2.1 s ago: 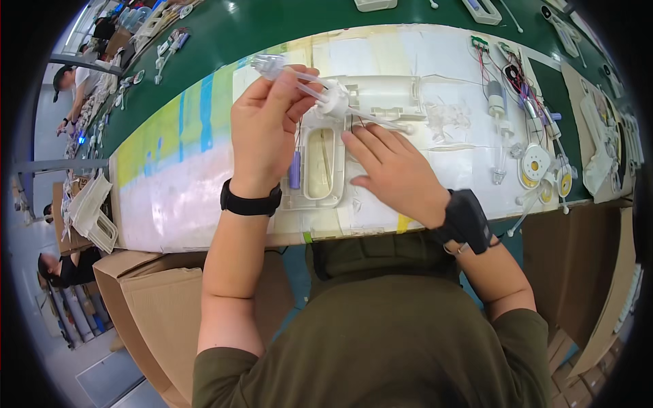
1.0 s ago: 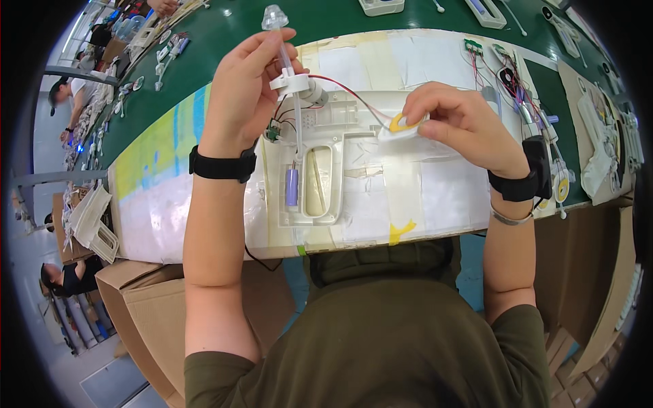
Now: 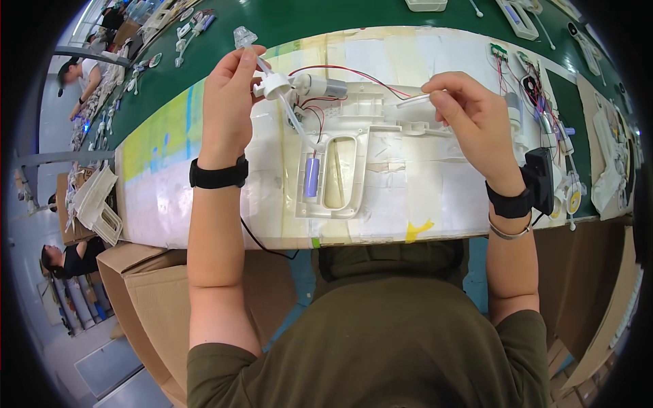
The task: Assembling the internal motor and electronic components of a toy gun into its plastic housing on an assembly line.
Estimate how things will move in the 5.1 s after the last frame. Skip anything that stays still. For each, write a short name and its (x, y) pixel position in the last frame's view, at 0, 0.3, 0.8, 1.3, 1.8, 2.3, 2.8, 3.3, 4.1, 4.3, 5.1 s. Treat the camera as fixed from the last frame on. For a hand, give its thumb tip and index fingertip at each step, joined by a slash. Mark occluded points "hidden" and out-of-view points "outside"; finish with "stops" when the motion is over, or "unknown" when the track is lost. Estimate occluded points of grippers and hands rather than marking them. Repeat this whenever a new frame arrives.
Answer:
white plastic toy gun housing half: (357, 131) (357, 131) (357, 131) (357, 131) (357, 131) (357, 131) (357, 131) (357, 131) (367, 137) (366, 136) (369, 178)
wired motor, battery, tube and light ring assembly: (311, 88) (314, 83) (306, 109) (320, 94) (327, 96) (330, 105) (404, 106) (428, 104) (371, 111) (373, 109) (417, 108)
left hand: (248, 54)/(263, 52) (246, 59)/(267, 58) (276, 70)/(300, 78) (279, 45)/(297, 50) (283, 45)/(305, 48) (319, 50)/(329, 54) (413, 116)/(411, 103) (427, 116)/(422, 108) (351, 148)/(343, 100) (352, 150)/(343, 101) (405, 120)/(402, 107)
right hand: (432, 95)/(427, 88) (430, 110)/(426, 104) (414, 112)/(412, 106) (437, 166)/(436, 164) (437, 113)/(427, 106) (457, 129)/(451, 125) (460, 110)/(460, 91) (443, 107)/(447, 94) (437, 101)/(456, 105) (440, 100)/(460, 102) (444, 102)/(443, 91)

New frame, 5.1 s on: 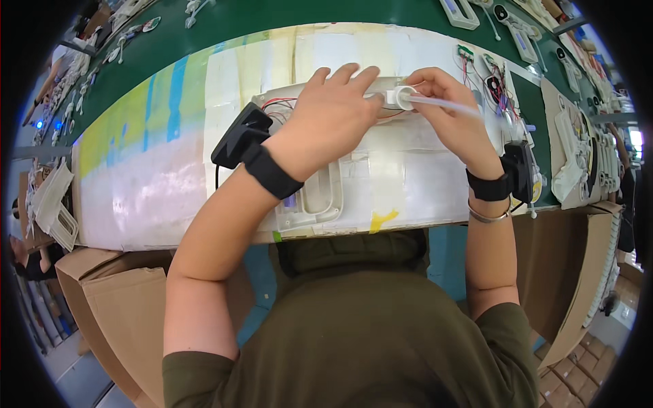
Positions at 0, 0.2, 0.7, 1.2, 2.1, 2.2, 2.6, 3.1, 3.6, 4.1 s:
white plastic toy gun housing half: (332, 168) (332, 173) (321, 153) (321, 128) (324, 130) (324, 130) (324, 130) (332, 133) (329, 132) (330, 127)
wired motor, battery, tube and light ring assembly: (383, 100) (387, 99) (384, 104) (329, 101) (333, 101) (333, 101) (337, 102) (341, 102) (340, 102) (345, 89)
left hand: (370, 111)/(368, 99) (367, 115)/(363, 110) (352, 107)/(361, 105) (296, 101)/(299, 87) (314, 109)/(322, 103) (314, 109)/(323, 104) (305, 120)/(314, 120) (313, 121)/(316, 106) (326, 117)/(342, 77) (326, 102)/(346, 68)
right hand: (410, 95)/(410, 85) (412, 95)/(409, 89) (392, 127)/(381, 113) (373, 102)/(367, 91) (365, 100)/(361, 94) (365, 100)/(361, 94) (367, 98)/(362, 93) (367, 128)/(366, 122) (361, 130)/(359, 121) (360, 118)/(360, 109)

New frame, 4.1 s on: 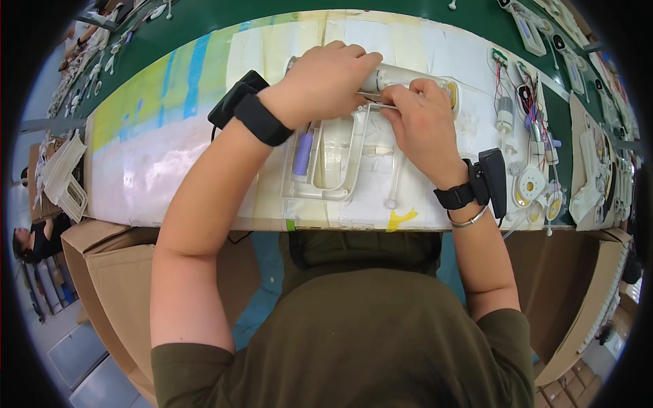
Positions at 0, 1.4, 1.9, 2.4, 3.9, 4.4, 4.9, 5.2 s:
white plastic toy gun housing half: (355, 117) (346, 107) (351, 109) (355, 102) outside outside outside outside
wired motor, battery, tube and light ring assembly: (373, 80) (360, 81) (361, 86) (367, 75) outside outside outside outside
left hand: (353, 91)/(376, 57) (259, 93)/(248, 60) (299, 92)/(278, 55) (339, 182)/(294, 126) outside outside outside (74, 141)/(65, 139)
right hand: (387, 111)/(388, 102) (384, 76)/(388, 77) (389, 92)/(391, 90) (399, 110)/(401, 104) (385, 146)/(382, 135) (384, 158)/(380, 146) (392, 155)/(390, 143) (402, 144)/(397, 131)

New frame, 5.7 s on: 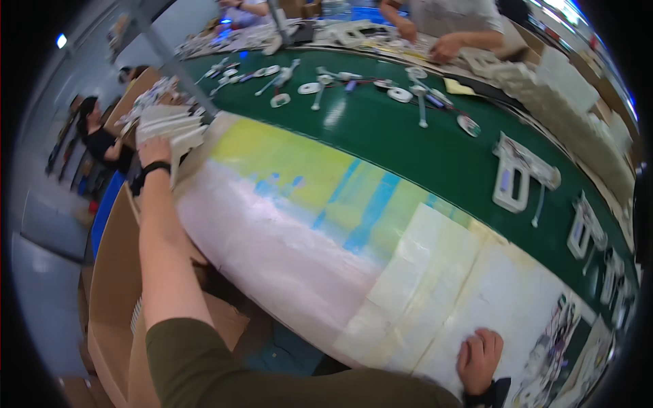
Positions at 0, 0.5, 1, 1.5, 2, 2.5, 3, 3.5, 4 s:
white plastic toy gun housing half: (184, 148) (439, 302) (465, 330) (483, 336) stops
wired motor, battery, tube and light ring assembly: (437, 99) (437, 99) (435, 96) (537, 150) (539, 406) (543, 403) (541, 388) (551, 389) (538, 383)
left hand: (163, 146)/(162, 145) (424, 260)/(414, 253) (461, 127)/(460, 109) (581, 89)/(560, 70) unknown
right hand: (468, 343)/(472, 337) (465, 345)/(480, 335) (461, 348)/(466, 343) (475, 357)/(485, 352) (489, 384)/(524, 344) (540, 377)/(529, 357) (558, 353)/(569, 337) (562, 340)/(566, 323) (564, 342)/(542, 297)

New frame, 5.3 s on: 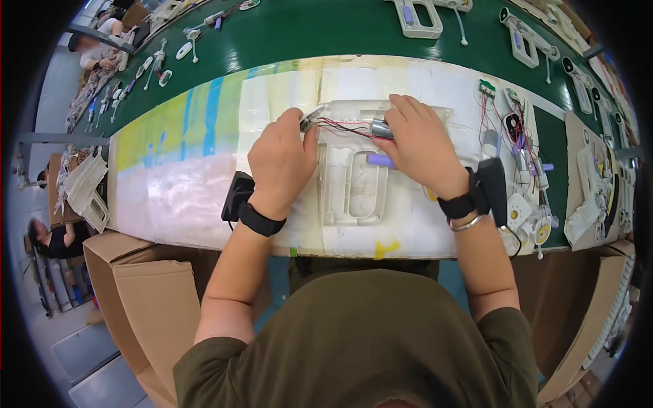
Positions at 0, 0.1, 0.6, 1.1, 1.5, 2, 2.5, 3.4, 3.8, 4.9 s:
white plastic toy gun housing half: (369, 148) (365, 146) (362, 148) (362, 163) (344, 144) (367, 143) (366, 166) (343, 162) (352, 151) (352, 151)
wired motor, battery, tube and light ring assembly: (380, 129) (378, 128) (381, 128) (395, 129) (375, 115) (398, 125) (375, 126) (354, 130) (351, 133) (392, 137)
left hand: (313, 127)/(301, 103) (311, 123)/(302, 98) (316, 127)/(307, 100) (331, 153)/(325, 111) (313, 132)/(302, 107) (335, 162)/(332, 145) (335, 178)/(328, 173) (307, 186)/(299, 157) (402, 178)/(418, 168) (393, 149)/(405, 117)
right hand: (383, 138)/(392, 119) (379, 140)/(389, 124) (381, 140)/(390, 122) (395, 136)/(402, 111) (383, 137)/(387, 106) (356, 180)/(348, 146) (357, 139)/(354, 139) (404, 217)/(417, 192) (386, 236)/(386, 212) (414, 141)/(425, 126)

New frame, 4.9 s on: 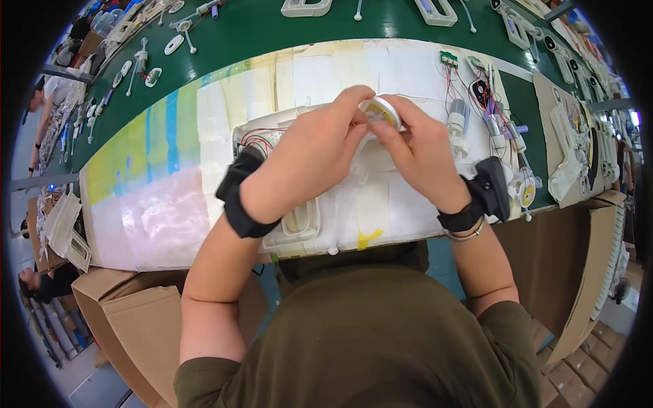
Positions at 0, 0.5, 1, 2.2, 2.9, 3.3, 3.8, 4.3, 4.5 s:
white plastic toy gun housing half: (304, 202) (306, 169) (303, 169) (307, 195) (304, 195) (308, 206) (308, 210) (316, 211) (320, 210)
wired motor, battery, tube and light ring assembly: (352, 120) (306, 145) (306, 146) (349, 124) (298, 130) (283, 135) (285, 130) (294, 126) (297, 125)
left hand: (355, 133)/(362, 97) (310, 161)/(295, 111) (309, 163)/(291, 114) (338, 133)/(337, 125) (338, 131)/(333, 128) (349, 128)/(344, 120) (354, 125)/(348, 116) (376, 125)/(365, 121) (381, 119)/(369, 115)
right hand: (376, 121)/(386, 104) (374, 102)/(399, 110) (376, 101)/(405, 111) (378, 115)/(367, 100) (377, 117)/(363, 103) (383, 113)/(369, 100) (381, 108)/(369, 98) (395, 104)/(380, 90) (397, 104)/(383, 90)

